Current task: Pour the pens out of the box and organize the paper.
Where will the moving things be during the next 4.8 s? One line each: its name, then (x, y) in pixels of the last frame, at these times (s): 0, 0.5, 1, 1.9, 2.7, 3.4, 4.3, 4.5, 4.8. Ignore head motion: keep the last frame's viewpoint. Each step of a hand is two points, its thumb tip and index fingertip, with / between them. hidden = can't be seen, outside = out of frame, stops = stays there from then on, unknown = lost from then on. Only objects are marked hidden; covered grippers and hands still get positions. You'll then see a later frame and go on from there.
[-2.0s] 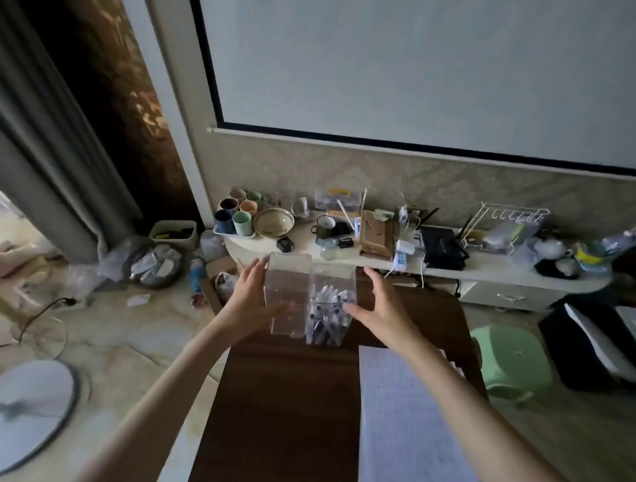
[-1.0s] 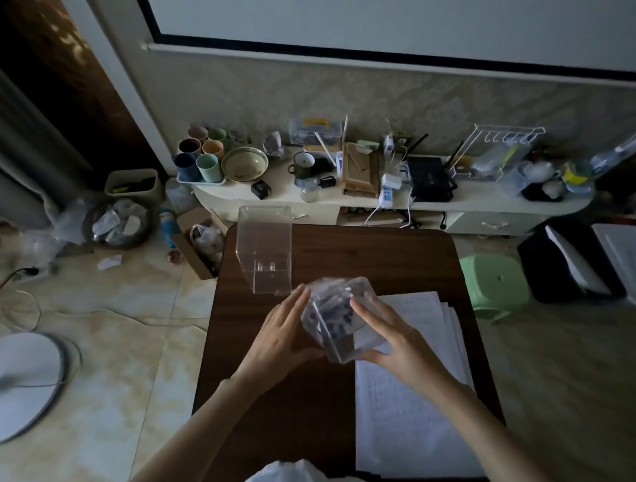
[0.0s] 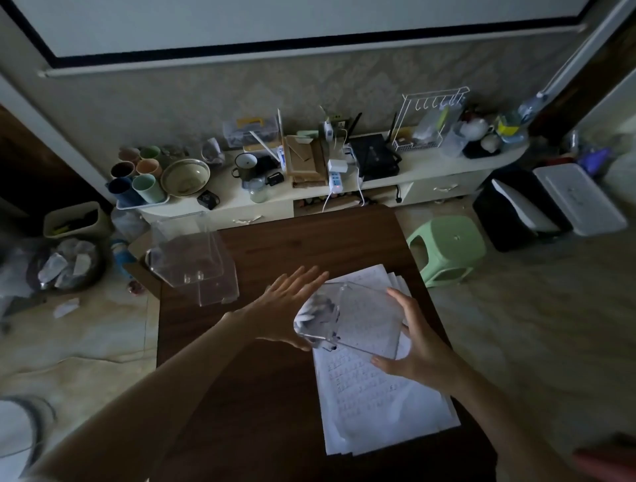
clear plastic pen box: (350, 318) (323, 329) (301, 341) (251, 348) (277, 328) (316, 316) (331, 225) (340, 211) (348, 209)
bunch of pens: (318, 318) (259, 330) (287, 343) (273, 351) (301, 347) (307, 364) stops
left hand: (316, 348)/(325, 269) (308, 372)/(317, 303) (287, 388)/(296, 315) (241, 391)/(244, 314) (272, 367)/(279, 288) (309, 357)/(290, 277) (308, 265)/(310, 225) (337, 246)/(321, 213) (337, 236)/(335, 197)
right hand: (367, 361)/(382, 288) (384, 360)/(379, 293) (367, 369)/(358, 305) (324, 377)/(315, 309) (352, 365)/(350, 295) (344, 355)/(340, 271) (333, 253)/(346, 222) (341, 238)/(357, 201) (352, 237)/(362, 201)

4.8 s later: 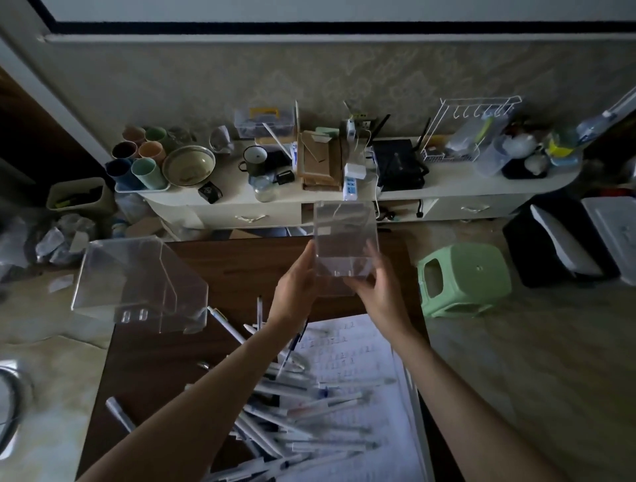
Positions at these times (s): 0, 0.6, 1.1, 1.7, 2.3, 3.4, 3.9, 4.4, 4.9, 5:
bunch of pens: (283, 403) (259, 393) (267, 370) (269, 365) (263, 340) (260, 377) (258, 367) (259, 394) stops
stack of white paper: (358, 407) (358, 407) (358, 407) (358, 407) (351, 442) outside outside (345, 458) outside outside
handwritten paper sheet: (353, 400) (353, 400) (353, 400) (353, 400) (351, 432) (346, 472) (346, 472) (346, 441) outside outside
white pen with blue label: outside outside outside outside outside (209, 439) (206, 431) (210, 481) stops
left hand: (326, 279)/(327, 235) (297, 454)/(293, 399) (294, 441)/(287, 394) (302, 481)/(307, 438) (319, 385)/(327, 357) (175, 429)/(161, 392) (195, 400)/(179, 367) (300, 467)/(304, 426) (287, 409)/(294, 379) (283, 397)/(292, 371)
right hand: (345, 281)/(365, 238) (303, 427)/(310, 387) (303, 426)/(306, 388) (342, 455)/(341, 428) (339, 477)/(336, 444) (226, 414)/(229, 399) (234, 392)/(234, 369) (380, 412)/(392, 391) (373, 439)/(382, 404) (371, 444)/(381, 409)

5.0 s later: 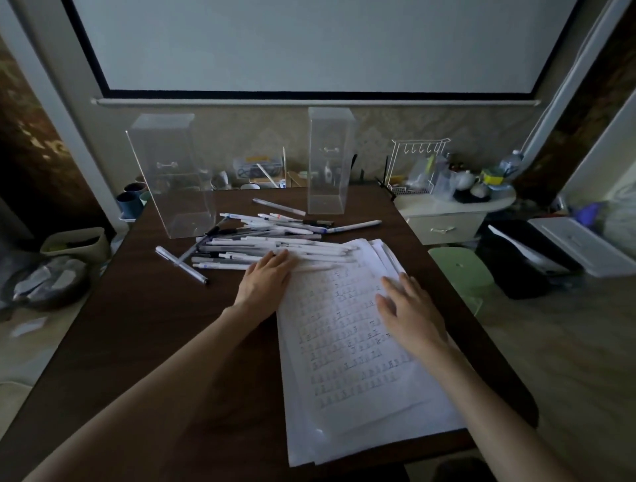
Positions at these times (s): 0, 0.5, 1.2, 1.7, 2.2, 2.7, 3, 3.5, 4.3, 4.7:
stack of white paper: (353, 341) (353, 342) (355, 358) (357, 350) (366, 355) (420, 260) (363, 255) (333, 225) (186, 271) (268, 290)
handwritten paper sheet: (351, 331) (348, 333) (366, 334) (353, 332) (364, 335) (420, 247) (366, 239) (333, 222) (379, 267) (365, 289)
left hand: (289, 268)/(296, 250) (307, 328)/(290, 290) (317, 327)/(301, 295) (314, 314)/(291, 293) (314, 312)/(299, 293) (334, 282)/(314, 261) (304, 222)/(310, 229) (278, 235)/(286, 224) (116, 263)/(131, 259) (200, 264)/(214, 258)
right hand: (378, 293)/(383, 273) (387, 304)/(415, 297) (431, 301)/(451, 320) (405, 311)/(414, 298) (408, 319)/(405, 298) (463, 243)/(469, 209) (420, 243)/(428, 210) (389, 238)/(395, 237) (431, 267)/(416, 274) (363, 275)/(349, 270)

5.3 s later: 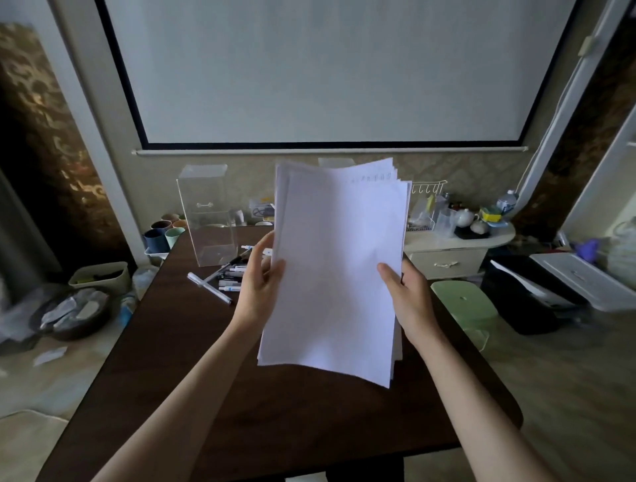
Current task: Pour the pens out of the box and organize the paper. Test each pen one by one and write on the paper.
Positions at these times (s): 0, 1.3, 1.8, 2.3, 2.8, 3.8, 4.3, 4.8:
stack of white paper: (335, 270) (385, 346) (381, 342) (381, 342) (381, 342) (382, 356) (390, 371) (389, 369)
white pen with orange label: (318, 292) (318, 292) (318, 292) (295, 276) (363, 276) (382, 295) (392, 317) (389, 314)
white pen with black label: hidden (314, 307) (314, 307) (314, 307) (314, 307) (322, 296) (326, 290) (312, 285)
left hand: (281, 263)/(276, 233) (336, 336)/(321, 314) (297, 301)/(283, 289) (265, 306)/(264, 303) (316, 340)/(310, 320) (318, 294)/(314, 281) (317, 318)/(316, 289) (292, 296)/(288, 285)
right hand: (379, 265)/(374, 265) (423, 327)/(430, 334) (351, 315)/(349, 297) (343, 316)/(346, 300) (365, 271)/(355, 270) (349, 307)/(363, 316) (358, 321)/(374, 331) (353, 324)/(371, 331)

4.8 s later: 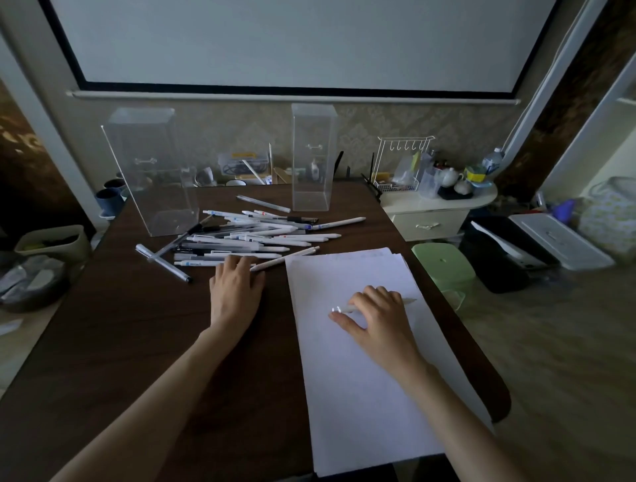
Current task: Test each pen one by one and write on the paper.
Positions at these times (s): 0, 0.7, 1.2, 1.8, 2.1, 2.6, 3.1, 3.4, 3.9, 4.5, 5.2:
stack of white paper: (370, 350) (370, 324) stops
white pen with orange label: (374, 305) (328, 240) (332, 250) (334, 249) (331, 250) (332, 246) (292, 268) (292, 272) (196, 302) (187, 303) (187, 303)
white pen with black label: (284, 259) (271, 255) (271, 255) (271, 255) (271, 255) (271, 255) (271, 255) (271, 255) (277, 260) (291, 227) (304, 244)
left hand: (261, 272)/(256, 259) (308, 309)/(303, 296) (312, 307)/(306, 272) (312, 311)/(303, 289) (311, 313)/(303, 291) (309, 306)/(303, 275) (306, 311)/(308, 270) (302, 309)/(303, 282) (217, 338)/(218, 303) (257, 307)/(260, 285) (300, 299)/(302, 282)
right hand: (331, 307)/(351, 311) (295, 248)/(308, 252) (307, 252)/(317, 262) (311, 257)/(321, 264) (307, 256)/(318, 263) (298, 246)/(311, 256) (292, 251)/(283, 240) (289, 256)/(282, 244) (290, 245)/(288, 246) (303, 237)/(302, 232) (297, 278)/(302, 250)

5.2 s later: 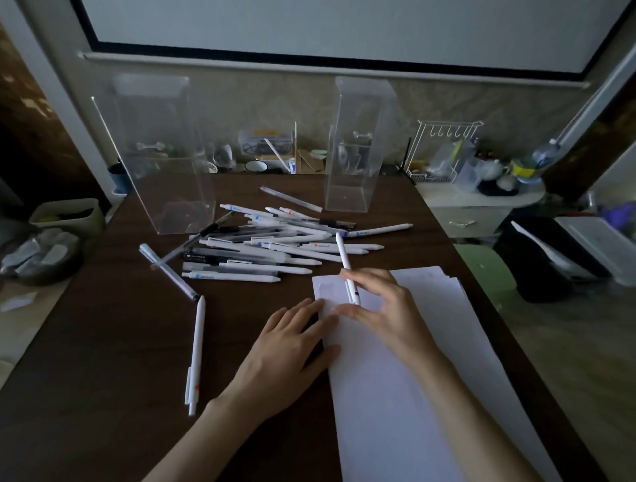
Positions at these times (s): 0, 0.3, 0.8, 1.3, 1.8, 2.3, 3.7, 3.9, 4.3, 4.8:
white pen with black label: (348, 270) (350, 269) (389, 297) (383, 266) (379, 267) (378, 268) (319, 299) (267, 312) (205, 347) (205, 338)
left hand: (338, 343)/(337, 311) (336, 346)/(336, 313) (336, 347)/(336, 314) (335, 343)/(337, 315) (344, 352)/(344, 315) (344, 351)/(346, 310) (333, 349)/(333, 310) (293, 370)/(288, 319) (227, 398)/(223, 360) (240, 395)/(237, 350)
right hand: (334, 309)/(339, 269) (337, 305)/(344, 267) (371, 282)/(358, 263) (349, 274)/(362, 281) (347, 275)/(359, 283) (346, 276)/(357, 285) (320, 274)/(312, 253) (319, 261)/(310, 251) (234, 276)/(237, 262) (290, 264)/(279, 251)

